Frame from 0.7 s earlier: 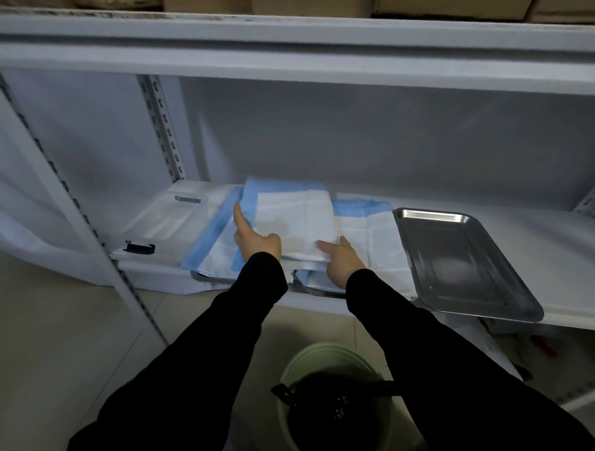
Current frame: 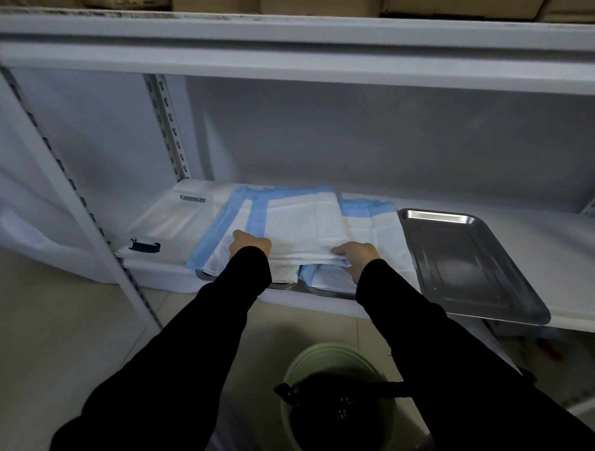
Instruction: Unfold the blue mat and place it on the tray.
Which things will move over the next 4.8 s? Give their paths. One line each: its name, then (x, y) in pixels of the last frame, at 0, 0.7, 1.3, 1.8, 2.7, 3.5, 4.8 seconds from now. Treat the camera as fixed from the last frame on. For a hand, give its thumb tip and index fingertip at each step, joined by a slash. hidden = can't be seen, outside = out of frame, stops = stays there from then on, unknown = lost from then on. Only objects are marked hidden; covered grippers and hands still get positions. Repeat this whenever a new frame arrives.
white pad with blue edges: (297, 226) (325, 210) (396, 218) (466, 238) (471, 258) (479, 261) (476, 264)
left hand: (262, 245)/(244, 240) (286, 227)/(283, 211) (348, 243)/(369, 215) (419, 271)/(423, 235) (466, 313)/(434, 287) (425, 316)/(420, 252) (376, 305)/(360, 268)
right hand: (331, 255)/(337, 253) (368, 252)/(366, 236) (448, 266)/(443, 248) (525, 293)/(513, 266) (519, 293)/(528, 266) (457, 275)/(464, 265) (388, 286)/(391, 267)

